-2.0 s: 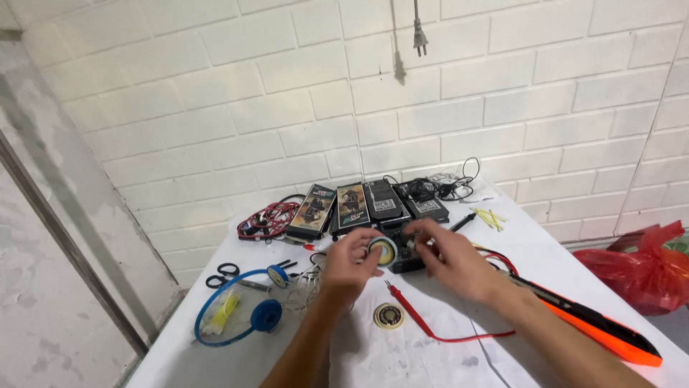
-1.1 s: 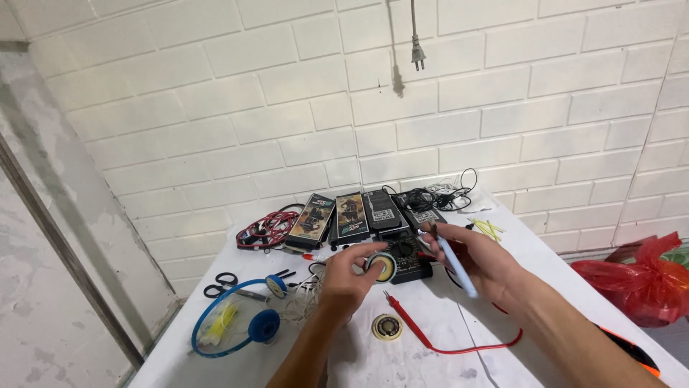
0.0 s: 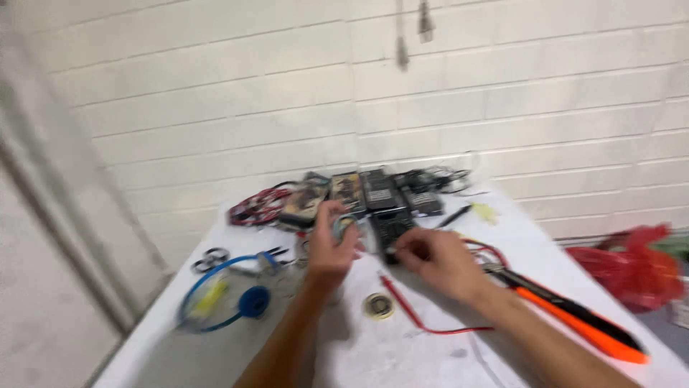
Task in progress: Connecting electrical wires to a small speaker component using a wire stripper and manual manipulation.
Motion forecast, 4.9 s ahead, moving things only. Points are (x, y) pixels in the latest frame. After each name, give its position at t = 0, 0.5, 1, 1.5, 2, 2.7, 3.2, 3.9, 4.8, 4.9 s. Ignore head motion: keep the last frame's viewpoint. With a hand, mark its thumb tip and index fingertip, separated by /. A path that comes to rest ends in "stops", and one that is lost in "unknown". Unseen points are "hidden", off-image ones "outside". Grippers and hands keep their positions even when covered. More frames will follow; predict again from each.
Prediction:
round light-blue speaker component: (343, 227) (348, 227) (362, 240) (343, 228) (323, 216) (399, 216) (324, 248) (311, 278) hidden hidden
light-blue pen-shaped tool: hidden (451, 247) (433, 259) (425, 296) (415, 337) stops
clear bag of yellow swabs: (209, 299) (209, 299) (209, 299) (209, 299) (209, 299) (209, 299) (209, 299) (346, 281) (375, 311) (373, 302)
left hand: (353, 227)/(345, 211) (361, 225)/(365, 217) (391, 235)/(393, 234) (354, 219)/(359, 203) (316, 211)/(323, 191) (382, 181)/(408, 200) (337, 229)/(343, 245) (336, 269)/(331, 238) (410, 318)/(398, 273) (407, 314)/(391, 254)
right hand: (400, 256)/(397, 246) (414, 216)/(402, 225) (399, 234)/(397, 240) (398, 263)/(401, 265) (468, 225)/(455, 218) (551, 245)/(550, 246) (396, 251)/(423, 259) (378, 262)/(396, 263) (403, 303)/(401, 299) (399, 292)/(400, 291)

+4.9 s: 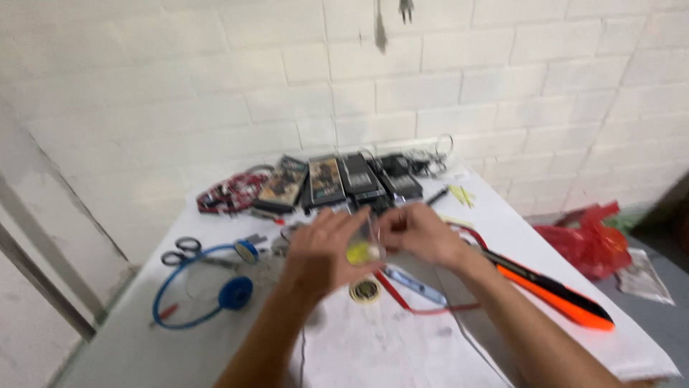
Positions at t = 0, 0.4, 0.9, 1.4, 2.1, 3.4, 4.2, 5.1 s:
round light-blue speaker component: hidden hidden hidden hidden hidden hidden (344, 221) (362, 197)
clear bag of yellow swabs: (363, 248) (354, 244) (351, 235) (351, 228) (342, 234) (156, 286) stops
thin cotton swab: hidden hidden hidden hidden hidden (395, 182) (371, 207) hidden
left hand: (383, 268)/(367, 210) (375, 257)/(362, 213) (368, 246)/(358, 204) (369, 241)/(361, 197) (367, 250)/(349, 234) (197, 238)/(137, 252) (347, 216)/(345, 167) (356, 187)/(365, 169)
right hand: (375, 247)/(376, 246) (371, 242)/(369, 240) (367, 230)/(358, 213) (362, 220)/(357, 210) (368, 220)/(358, 213) (416, 172)/(410, 162) (353, 210)/(356, 214) (363, 189)/(361, 201)

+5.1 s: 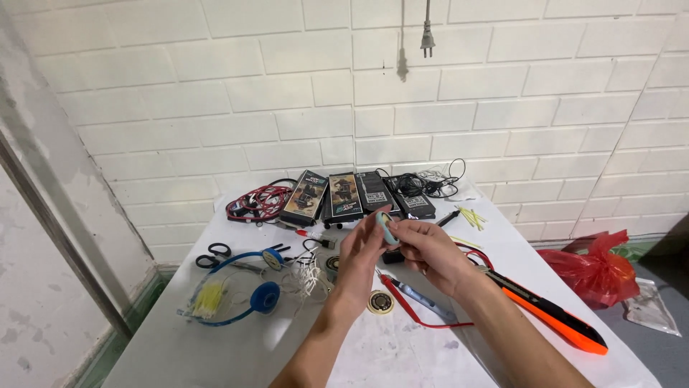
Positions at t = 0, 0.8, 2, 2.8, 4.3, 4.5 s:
round light-blue speaker component: (385, 228) (387, 247) (380, 230) (381, 239) stops
thin cotton swab: hidden hidden (417, 225) (393, 226) (393, 234) (395, 232)
left hand: (382, 221)/(389, 205) (377, 249)/(374, 246) (377, 230)/(376, 216) (390, 256)/(386, 229) (392, 262)/(390, 229) (393, 261)/(389, 227)
right hand: (386, 222)/(384, 232) (396, 243)/(404, 242) (411, 206)/(402, 214) (390, 231)/(388, 222) (391, 240)/(389, 243) (393, 238)/(390, 238)

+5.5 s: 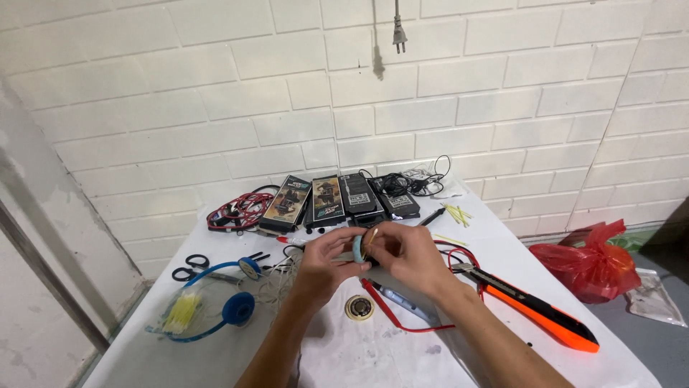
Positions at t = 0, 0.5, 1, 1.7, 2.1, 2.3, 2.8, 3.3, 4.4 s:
round light-blue speaker component: (360, 249) (361, 250) (360, 253) (352, 255) (349, 250) (345, 252) (342, 249) (345, 244) (357, 235)
thin cotton swab: (370, 241) (370, 242) (366, 247) (364, 238) (366, 233) (361, 240) (347, 251) (349, 242) (361, 229)
left hand: (370, 268)/(364, 229) (362, 249)/(365, 226) (364, 244)/(365, 230) (351, 231)/(364, 227) (332, 225)/(361, 230) (323, 223)/(353, 234) (314, 226)/(359, 233) (322, 225)/(366, 226) (346, 228)/(362, 209)
right hand: (371, 251)/(366, 246) (373, 244)/(363, 242) (369, 255)/(365, 251) (360, 252)/(356, 248) (351, 241)/(353, 244) (347, 245)/(353, 251) (349, 252)/(350, 247) (355, 242)/(352, 240) (367, 232)/(363, 232)

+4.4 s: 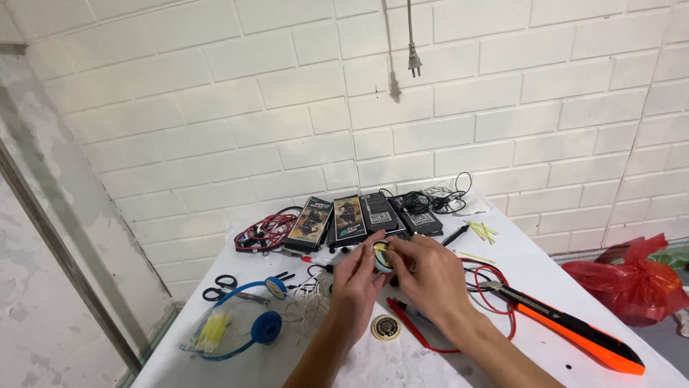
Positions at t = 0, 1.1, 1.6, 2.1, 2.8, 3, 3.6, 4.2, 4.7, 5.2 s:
round light-blue speaker component: (382, 257) (384, 254) (381, 252) (382, 252) (384, 262) (386, 265) (387, 260) (389, 259) (384, 264) (383, 274)
left hand: (372, 249)/(387, 230) (373, 248)/(388, 234) (366, 248)/(378, 243) (367, 249)/(383, 253) (382, 268)/(387, 246) (382, 269)/(391, 248) (375, 257)/(386, 241) (379, 260)/(380, 244) (371, 254)/(377, 245) (371, 257)/(381, 258)
right hand: (392, 253)/(387, 253) (394, 251)/(390, 249) (389, 255)/(384, 250) (389, 252)/(387, 247) (389, 264)/(387, 261) (395, 261)/(391, 261) (392, 261)/(392, 259) (396, 256)/(393, 255) (391, 265)/(383, 259) (389, 271)/(389, 273)

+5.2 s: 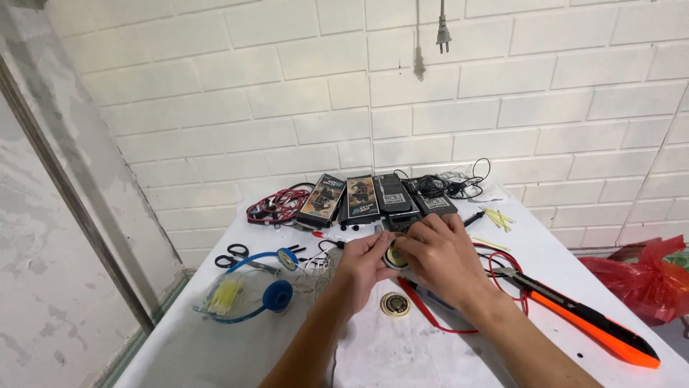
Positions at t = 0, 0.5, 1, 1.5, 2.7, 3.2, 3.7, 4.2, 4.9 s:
round light-blue speaker component: (396, 253) (397, 245) (400, 236) (398, 272) (402, 237) (402, 232) (398, 264) (395, 255) (395, 250)
left hand: (385, 236)/(395, 238) (383, 230)/(399, 222) (386, 230)/(400, 219) (393, 247)/(398, 254) (393, 235)/(401, 222) (393, 229)/(394, 247) (395, 247)/(405, 258) (391, 241)/(401, 251) (389, 234)/(403, 234)
right hand: (404, 250)/(404, 252) (409, 241)/(399, 236) (410, 229)/(407, 227) (406, 268)/(397, 263) (411, 244)/(401, 237) (409, 233)/(406, 228) (400, 258)/(394, 252) (404, 255)/(399, 250) (400, 251)/(398, 250)

